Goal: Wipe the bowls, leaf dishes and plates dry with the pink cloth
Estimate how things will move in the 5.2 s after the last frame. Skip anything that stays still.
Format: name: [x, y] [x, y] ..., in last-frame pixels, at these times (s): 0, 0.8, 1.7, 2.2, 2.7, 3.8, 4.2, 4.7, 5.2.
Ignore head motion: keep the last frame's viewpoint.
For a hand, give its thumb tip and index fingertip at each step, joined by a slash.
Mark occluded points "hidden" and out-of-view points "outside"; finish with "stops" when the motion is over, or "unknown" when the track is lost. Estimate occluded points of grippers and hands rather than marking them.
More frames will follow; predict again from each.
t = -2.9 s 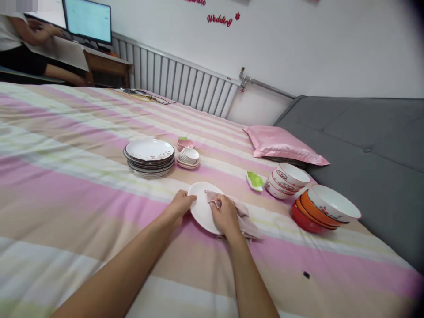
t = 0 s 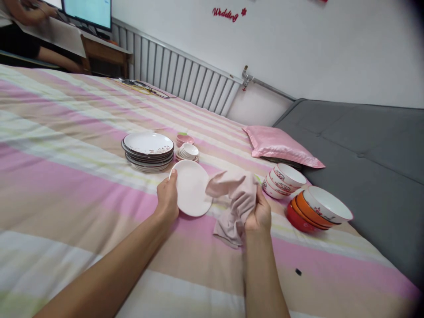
white plate: [192, 188] [212, 195] [213, 205] [215, 199] [213, 197] [214, 197] [213, 196] [211, 192] [210, 189]
pink cloth: hidden [239, 196] [223, 221] [227, 222] [229, 216] stops
left hand: [178, 168]/[182, 176] [212, 186]/[216, 182] [217, 203]/[215, 208] [214, 193]/[221, 189] [208, 188]/[214, 186] [211, 190]/[219, 186] [207, 187]/[210, 190] [203, 182]/[203, 188] [200, 179]/[201, 180]

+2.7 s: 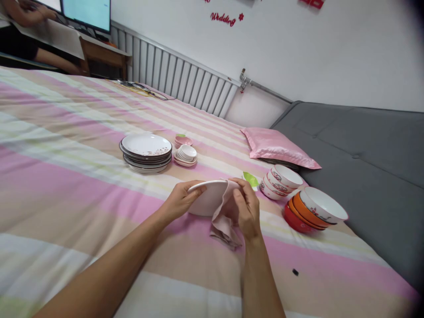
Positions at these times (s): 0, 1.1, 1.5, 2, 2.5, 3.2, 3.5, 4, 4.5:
pink cloth: [226, 217] [223, 220] [224, 218] [225, 217] [225, 219] [218, 220] stops
left hand: [205, 189]/[212, 188] [208, 191]/[217, 187] [204, 189]/[208, 191] [201, 183]/[201, 189] [197, 180]/[198, 181] [207, 191]/[210, 191] [204, 186]/[209, 185] [199, 181]/[200, 182] [199, 180]/[200, 181]
right hand: [235, 191]/[231, 182] [232, 189]/[224, 185] [235, 188]/[231, 185] [231, 190]/[230, 187] [231, 191]/[230, 190] [225, 194]/[217, 188] [228, 191]/[223, 187] [227, 191]/[226, 191] [232, 189]/[233, 180]

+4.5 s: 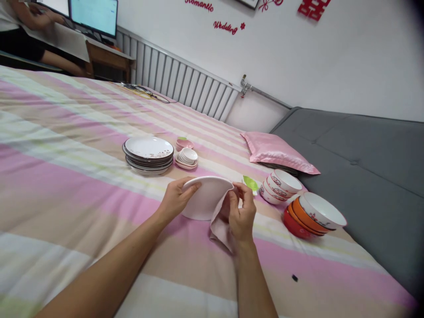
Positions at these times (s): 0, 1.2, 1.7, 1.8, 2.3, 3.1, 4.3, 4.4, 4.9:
left hand: [201, 184]/[202, 184] [211, 196]/[216, 195] [208, 191]/[211, 191] [207, 190]/[209, 190] [202, 183]/[202, 186] [201, 184]/[202, 183] [204, 186]/[206, 185] [202, 185]/[205, 184] [196, 179]/[196, 183]
right hand: [233, 193]/[234, 184] [222, 199]/[214, 188] [229, 194]/[226, 186] [229, 193]/[226, 187] [228, 193]/[226, 190] unknown

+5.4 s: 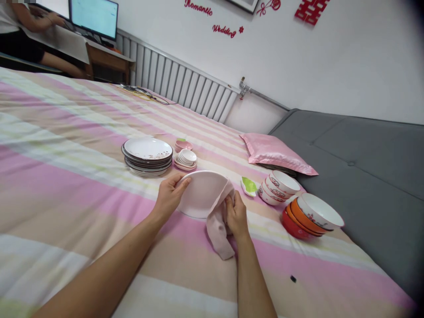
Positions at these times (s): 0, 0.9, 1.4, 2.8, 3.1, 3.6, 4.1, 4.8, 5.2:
white plate: [204, 194] [199, 209] [201, 211] [206, 204] [208, 203] [210, 201] [209, 198] [207, 196] [205, 193]
pink cloth: [220, 223] [211, 219] [212, 223] [217, 228] [219, 227] stops
left hand: [192, 179]/[194, 180] [201, 195]/[208, 196] [202, 197]/[214, 191] [208, 197]/[213, 188] [206, 194]/[210, 187] [203, 191]/[205, 193] [198, 185]/[196, 192] [193, 183]/[187, 193] [191, 181]/[189, 188]
right hand: [228, 194]/[226, 198] [221, 197]/[217, 190] [220, 197]/[216, 194] [222, 196]/[214, 191] [228, 194]/[221, 188] [235, 193]/[231, 187] [236, 192]/[232, 186] [229, 197]/[227, 196] [229, 197]/[228, 195]

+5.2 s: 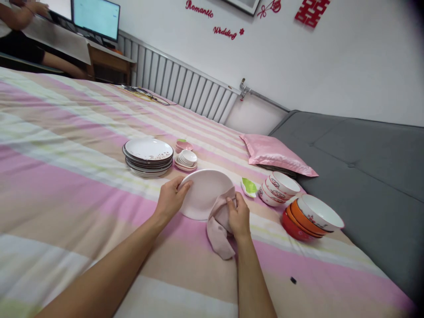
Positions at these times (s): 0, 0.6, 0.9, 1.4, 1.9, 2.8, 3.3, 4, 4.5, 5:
left hand: [192, 182]/[190, 188] [205, 192]/[208, 188] [204, 191]/[209, 190] [201, 185]/[204, 186] [196, 182]/[199, 182] [202, 196]/[209, 194] [203, 193]/[205, 195] [199, 188]/[200, 190] [199, 189]/[200, 188] [202, 194]/[205, 195]
right hand: [230, 198]/[228, 196] [235, 198]/[226, 188] [233, 198]/[225, 189] [234, 195]/[231, 192] [226, 199]/[224, 196] [235, 197]/[228, 190] [237, 195]/[234, 189] [227, 198]/[227, 193] [236, 197]/[234, 195] [232, 200]/[226, 191]

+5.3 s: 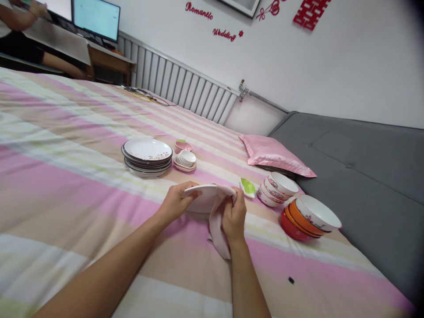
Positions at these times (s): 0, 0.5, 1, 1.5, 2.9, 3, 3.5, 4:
white plate: [207, 198] [205, 194] [203, 192] [203, 203] [204, 194] [204, 193] [202, 191] [200, 191]
left hand: [201, 192]/[203, 193] [198, 188]/[196, 191] [196, 185]/[195, 184] [201, 194]/[202, 193] [196, 187]/[194, 184] [194, 186]/[192, 183] [190, 184]/[184, 185] [187, 182]/[176, 177]
right hand: [231, 196]/[228, 191] [226, 195]/[225, 194] [221, 198]/[220, 196] [231, 201]/[225, 192] [222, 200]/[222, 197] stops

